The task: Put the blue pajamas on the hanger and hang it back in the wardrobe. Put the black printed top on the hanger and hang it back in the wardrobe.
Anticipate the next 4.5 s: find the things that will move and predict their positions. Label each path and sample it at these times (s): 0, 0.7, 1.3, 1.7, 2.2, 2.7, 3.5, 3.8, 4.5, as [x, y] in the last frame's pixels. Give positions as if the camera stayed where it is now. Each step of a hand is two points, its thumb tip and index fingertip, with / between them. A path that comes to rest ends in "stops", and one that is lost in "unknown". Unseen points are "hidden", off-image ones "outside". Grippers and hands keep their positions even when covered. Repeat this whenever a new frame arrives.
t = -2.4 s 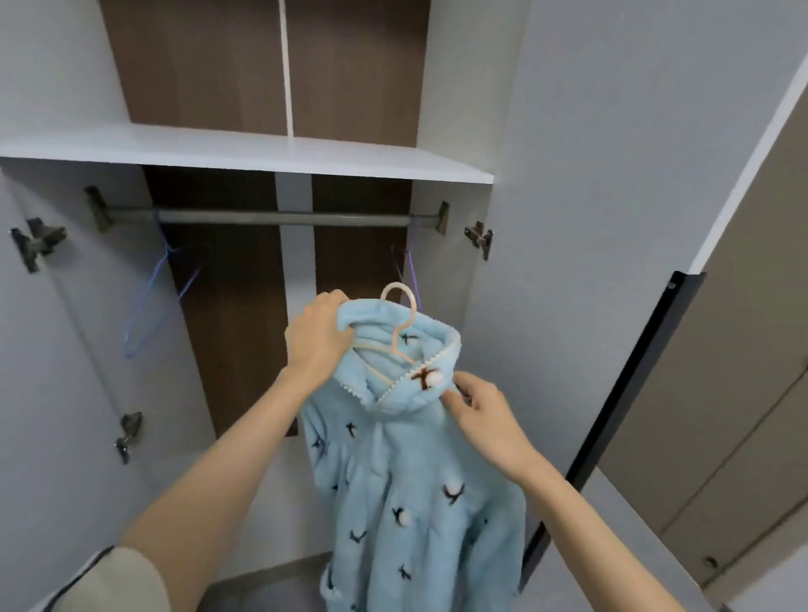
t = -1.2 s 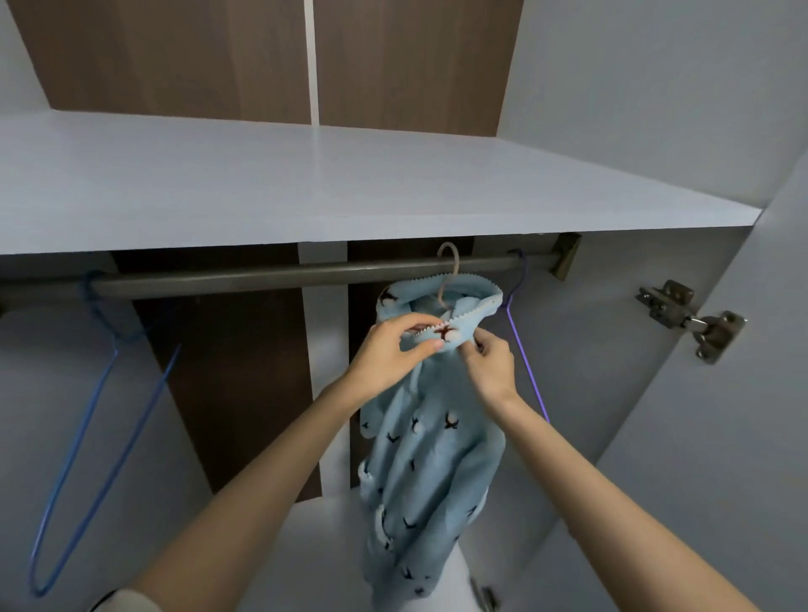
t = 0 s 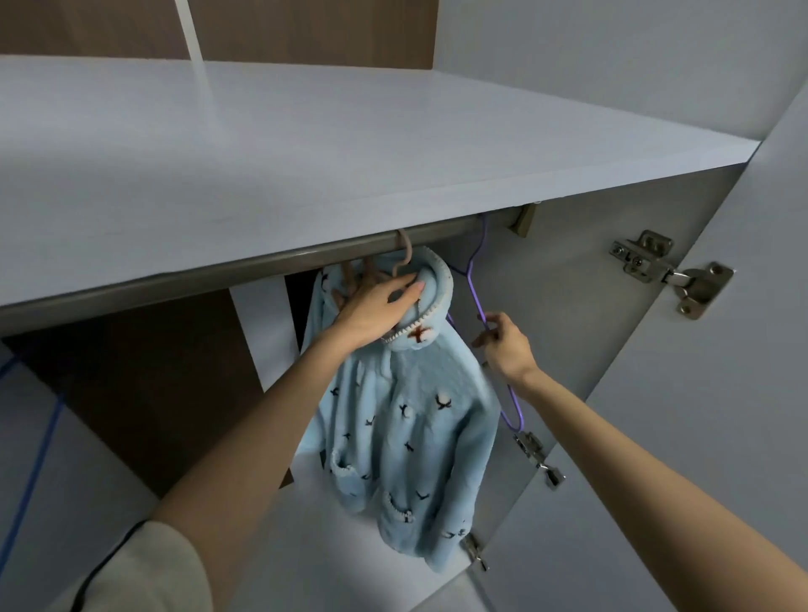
light blue pajama top: [398, 410] [399, 441] [399, 441] [399, 441] [399, 441] hidden hidden hidden hidden
purple hanger: [480, 322] [517, 308] [686, 553] outside hidden hidden hidden hidden hidden
left hand: [421, 284]/[419, 275] [414, 317]/[400, 279] [692, 596]/[644, 496] outside unknown
right hand: [491, 339]/[482, 322] [552, 332]/[542, 334] outside outside unknown

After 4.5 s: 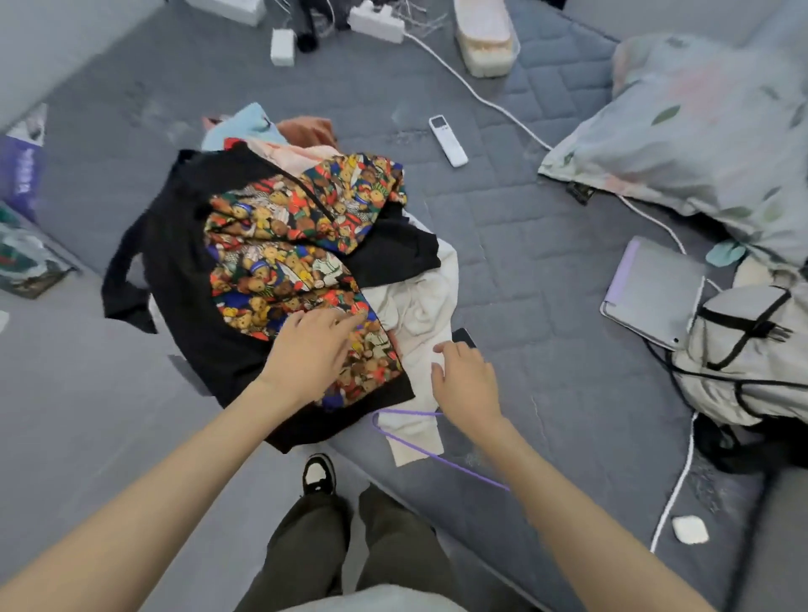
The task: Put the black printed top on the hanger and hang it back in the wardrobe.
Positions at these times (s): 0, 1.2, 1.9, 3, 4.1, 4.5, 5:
purple hanger: [436, 435] [436, 435] [436, 435] [468, 433] [444, 370] [356, 269] [399, 235]
black top with bear print: [284, 278] [296, 297] [285, 290] [292, 294] stops
left hand: [348, 335]/[362, 308] [145, 200]/[148, 171] [185, 236]/[186, 185] [384, 402]/[398, 385] [326, 365]/[377, 320] [205, 271]/[208, 230] [280, 206]/[268, 189]
right hand: [437, 360]/[437, 344] [240, 186]/[262, 169] [306, 257]/[277, 248] [473, 432]/[477, 409] [444, 338]/[421, 325] [361, 231]/[354, 232] [375, 184]/[379, 193]

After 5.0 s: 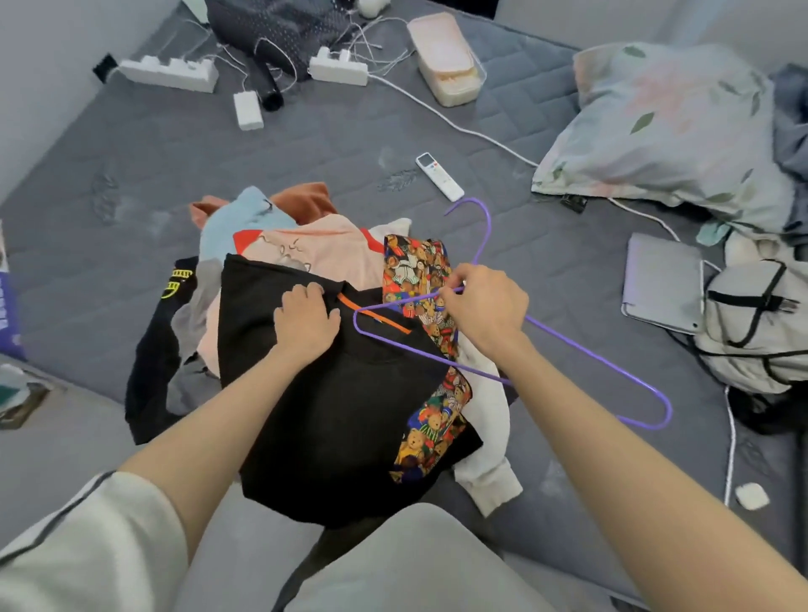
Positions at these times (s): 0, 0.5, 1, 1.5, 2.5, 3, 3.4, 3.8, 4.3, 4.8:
purple hanger: [486, 328] [464, 317] [479, 310] [415, 313] [355, 316] [302, 346] [135, 597] outside hidden hidden
black top with bear print: [341, 385] [337, 381] [340, 381] [338, 385] [326, 398] [296, 463] outside outside outside outside
left hand: [336, 309]/[317, 291] [317, 298]/[304, 297] [337, 317]/[300, 300] [322, 315]/[315, 318] [294, 298]/[292, 307] [210, 373]/[218, 357] outside unknown
right hand: [448, 281]/[451, 287] [421, 265]/[427, 275] [429, 263]/[432, 270] [382, 278]/[386, 285] [344, 289]/[338, 291] [276, 330]/[283, 354] outside unknown

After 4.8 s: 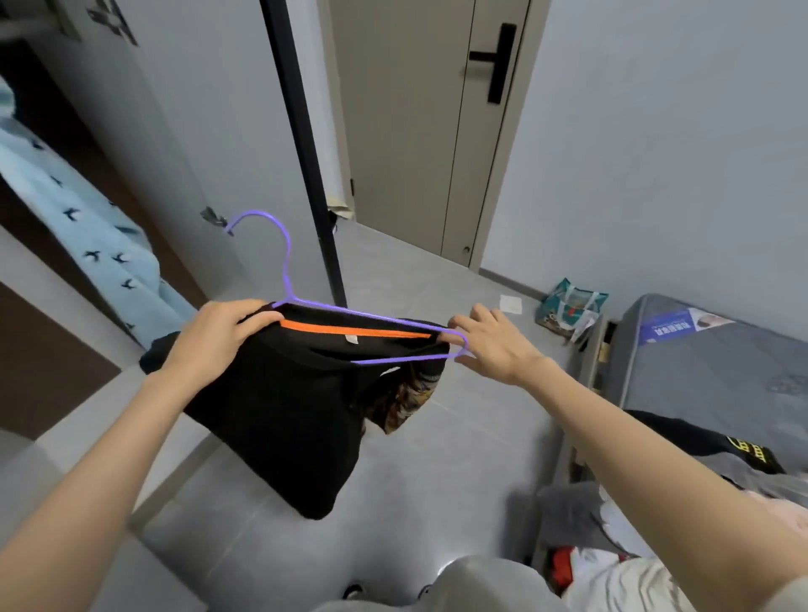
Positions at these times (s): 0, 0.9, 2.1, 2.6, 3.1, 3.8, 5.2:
purple hanger: [303, 315] [309, 327] [356, 266] [317, 245] [273, 235] [314, 259] [201, 170]
black top with bear print: [297, 397] [321, 415] [372, 403] [324, 375] [300, 355] [303, 382] [275, 325]
left hand: [273, 314]/[279, 324] [290, 329]/[269, 340] [280, 278]/[293, 279] [278, 245]/[280, 271] [231, 235]/[237, 233] [275, 254]/[279, 250] [86, 200]/[90, 192]
right hand: [455, 353]/[439, 333] [453, 334]/[449, 326] [411, 264]/[406, 278] [434, 280]/[440, 264] [467, 266]/[427, 241] [353, 287]/[366, 300] [241, 192]/[244, 204]

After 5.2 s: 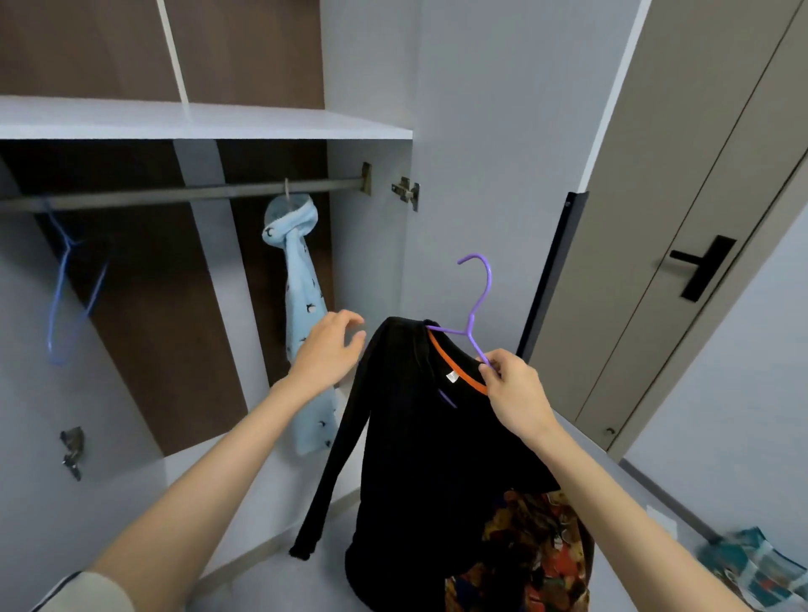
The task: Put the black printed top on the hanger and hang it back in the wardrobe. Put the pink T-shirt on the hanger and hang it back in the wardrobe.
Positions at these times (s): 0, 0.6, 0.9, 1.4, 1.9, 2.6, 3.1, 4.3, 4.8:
purple hanger: [467, 338] [390, 262] [360, 228] [337, 204] [338, 217] stops
black top with bear print: [448, 486] [394, 381] [368, 344] [352, 313] [354, 330] [364, 305] stops
blue hanger: [73, 284] [73, 284] [73, 284] [73, 284] [73, 284] [73, 284] [76, 268] [211, 306] [354, 397]
left hand: [362, 329]/[363, 321] [289, 281]/[286, 265] [296, 270]/[289, 252] [295, 266]/[292, 252] [300, 262]/[298, 248] [133, 273]/[111, 248] [70, 308]/[45, 286] [190, 380]/[184, 343] [297, 400]/[298, 378]
right hand: [488, 363]/[482, 371] [392, 268]/[386, 276] [362, 231]/[359, 238] [341, 210]/[337, 216] [343, 224]/[342, 220] [219, 247]/[208, 240] [133, 271]/[120, 261] [195, 299]/[208, 281] [342, 353]/[328, 348]

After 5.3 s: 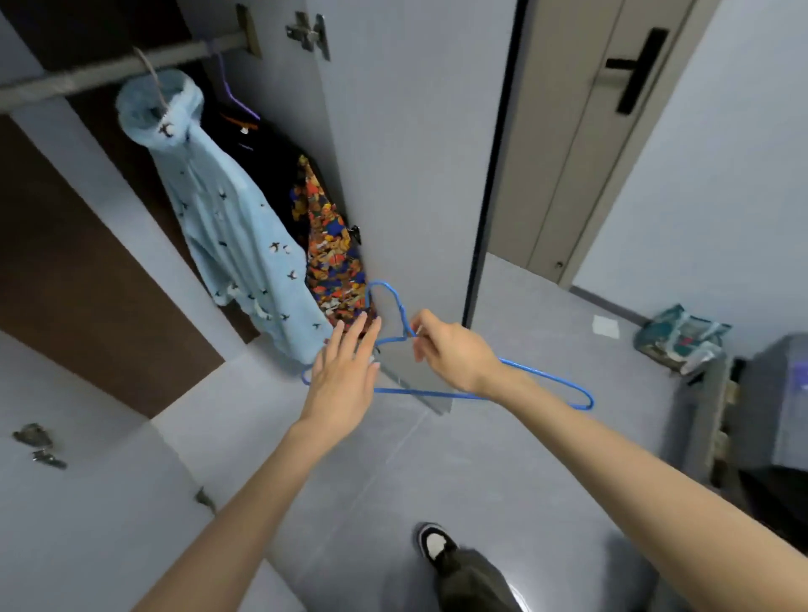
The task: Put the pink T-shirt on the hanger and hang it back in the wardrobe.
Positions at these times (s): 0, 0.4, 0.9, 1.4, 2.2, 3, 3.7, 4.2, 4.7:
blue hanger: [423, 363] [594, 514] outside outside outside stops
left hand: [373, 359]/[373, 315] [553, 465]/[568, 448] outside outside outside outside outside outside outside
right hand: [422, 340]/[416, 332] [644, 506]/[625, 494] outside outside outside outside outside outside outside

